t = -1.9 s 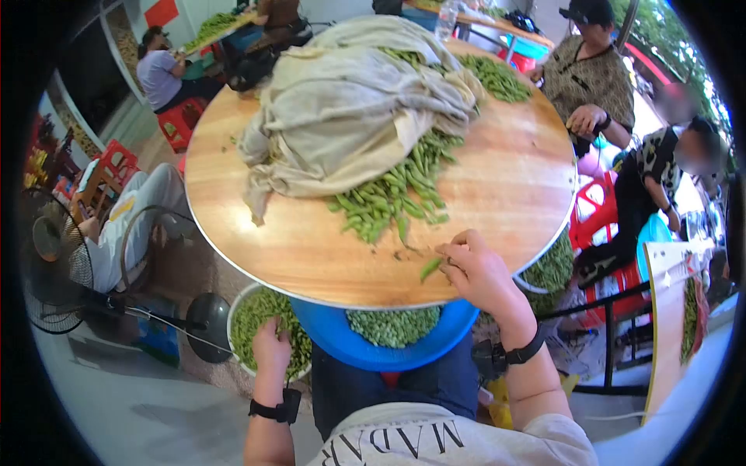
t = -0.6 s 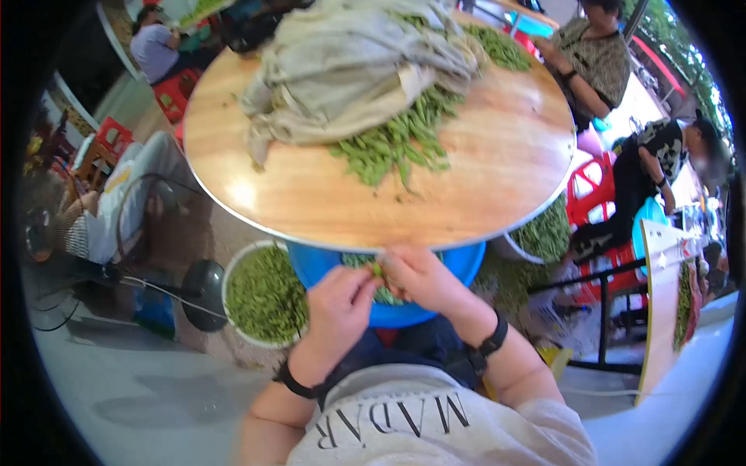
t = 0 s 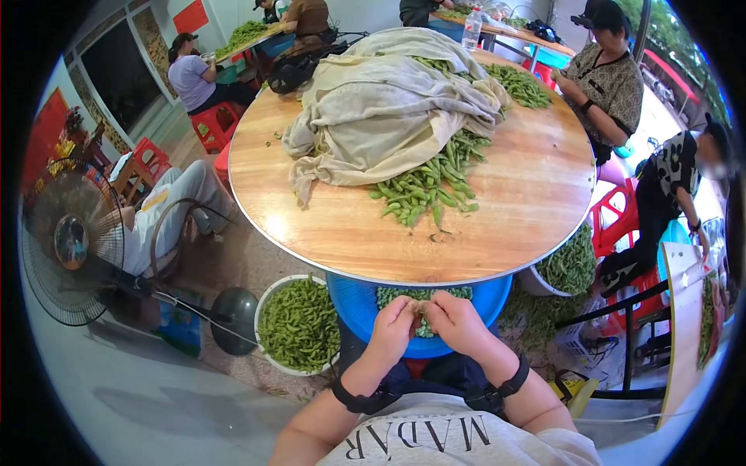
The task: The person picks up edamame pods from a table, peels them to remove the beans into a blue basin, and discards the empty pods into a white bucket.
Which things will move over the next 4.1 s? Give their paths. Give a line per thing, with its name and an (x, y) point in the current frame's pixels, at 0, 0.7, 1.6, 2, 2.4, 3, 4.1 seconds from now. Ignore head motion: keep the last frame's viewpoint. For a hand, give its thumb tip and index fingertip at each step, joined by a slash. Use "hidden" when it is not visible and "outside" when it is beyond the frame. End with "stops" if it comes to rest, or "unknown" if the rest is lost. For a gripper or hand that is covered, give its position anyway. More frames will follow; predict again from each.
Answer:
green edamame pod: hidden hidden hidden hidden hidden (427, 194) (414, 287)
left hand: (413, 302)/(421, 311) (413, 303)/(412, 306) (415, 302)/(418, 299) (417, 303)/(418, 300) (315, 311)/(309, 302) (378, 267)/(383, 258) (407, 294)/(407, 285)
right hand: (428, 307)/(430, 316) (428, 305)/(429, 299) (429, 304)/(426, 290) (426, 302)/(426, 293) (437, 316)/(439, 313) (432, 199)/(432, 193) (420, 272)/(420, 293)

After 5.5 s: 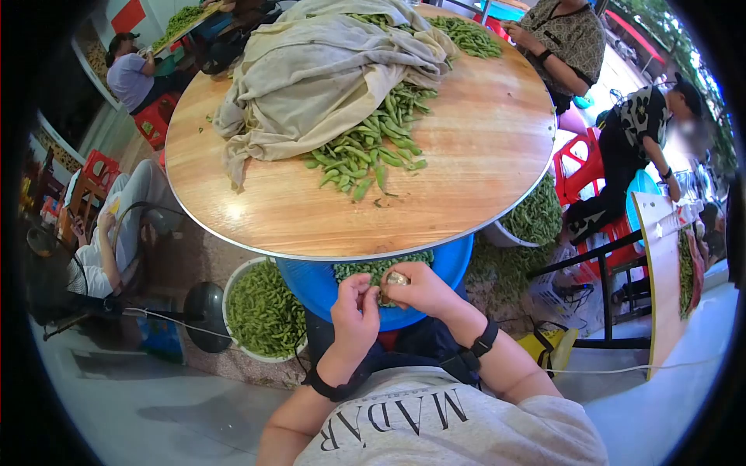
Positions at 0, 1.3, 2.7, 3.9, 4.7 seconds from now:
green edamame pod: hidden (368, 264) (393, 293) hidden (384, 270)
left hand: (372, 289)/(366, 279) (374, 281)/(368, 263) (386, 290)/(391, 297) (376, 266)/(376, 258) (374, 268)/(374, 262)
right hand: (385, 293)/(383, 288) (395, 246)/(384, 267) (393, 284)/(399, 298) (385, 267)/(382, 254) (389, 273)/(384, 261)

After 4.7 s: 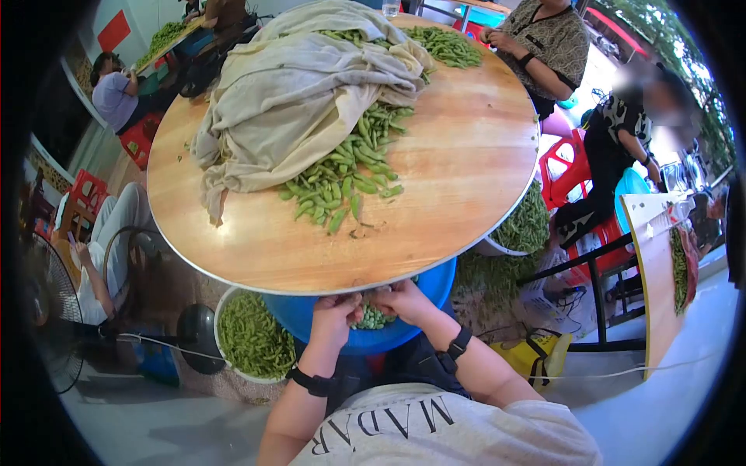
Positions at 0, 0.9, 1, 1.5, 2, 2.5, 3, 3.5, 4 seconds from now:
green edamame pod: (365, 185) (351, 183) (337, 201) (349, 278) (348, 295) (352, 301) (360, 300) (358, 325) (357, 315)
left hand: (354, 296)/(355, 291) (295, 302)/(300, 290) (312, 273)/(318, 263) (343, 292)/(344, 277) (346, 305)/(339, 297) (346, 300)/(355, 302) (345, 299)/(348, 311) (359, 328)/(359, 334) (356, 315)/(359, 322)
right hand: (370, 301)/(365, 289) (357, 193)/(362, 192) (356, 210)/(357, 204) (361, 254)/(364, 284) (349, 281)/(359, 303) (361, 301)/(363, 308) (382, 319)/(387, 307) (371, 330)/(372, 324) (365, 322)/(367, 316)

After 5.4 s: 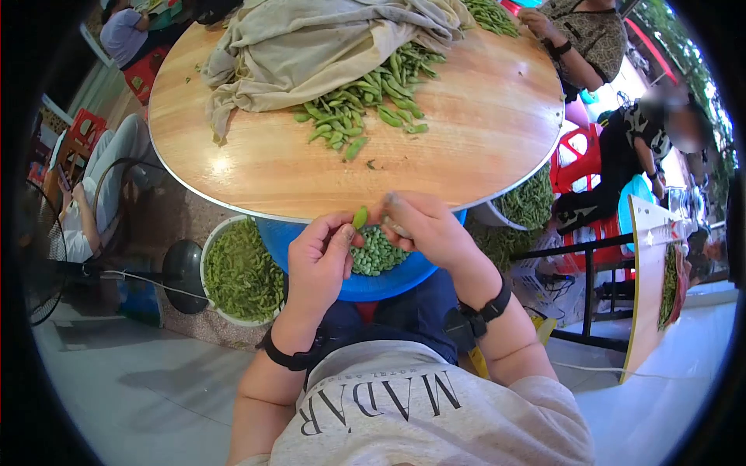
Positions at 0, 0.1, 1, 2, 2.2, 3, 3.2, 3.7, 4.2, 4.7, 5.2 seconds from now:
green edamame pod: (360, 217) (364, 225) (358, 244) hidden hidden hidden hidden hidden hidden hidden hidden
green edamame pod: (356, 148) (356, 148) (356, 148) (356, 148) (352, 151) (347, 219) (354, 232) (349, 241) (361, 263) (359, 259) (361, 256)
left hand: (349, 229)/(356, 218) (355, 240)/(357, 227) (347, 258)/(353, 258) (249, 274)/(240, 257) (266, 266)/(262, 256) (347, 231)/(349, 207) (351, 244)/(353, 219) (347, 251)/(354, 238) (350, 258)/(361, 257) (355, 266)/(354, 244) (355, 258)/(356, 240)
right hand: (387, 197)/(377, 224) (377, 206)/(372, 238) (357, 248)/(369, 268) (389, 227)/(383, 216) (366, 140)/(365, 135) (372, 195)/(364, 225) (360, 213)/(368, 246) (353, 234)/(359, 253) (370, 258)/(372, 271) (371, 269)/(373, 262) (372, 260)/(373, 254)

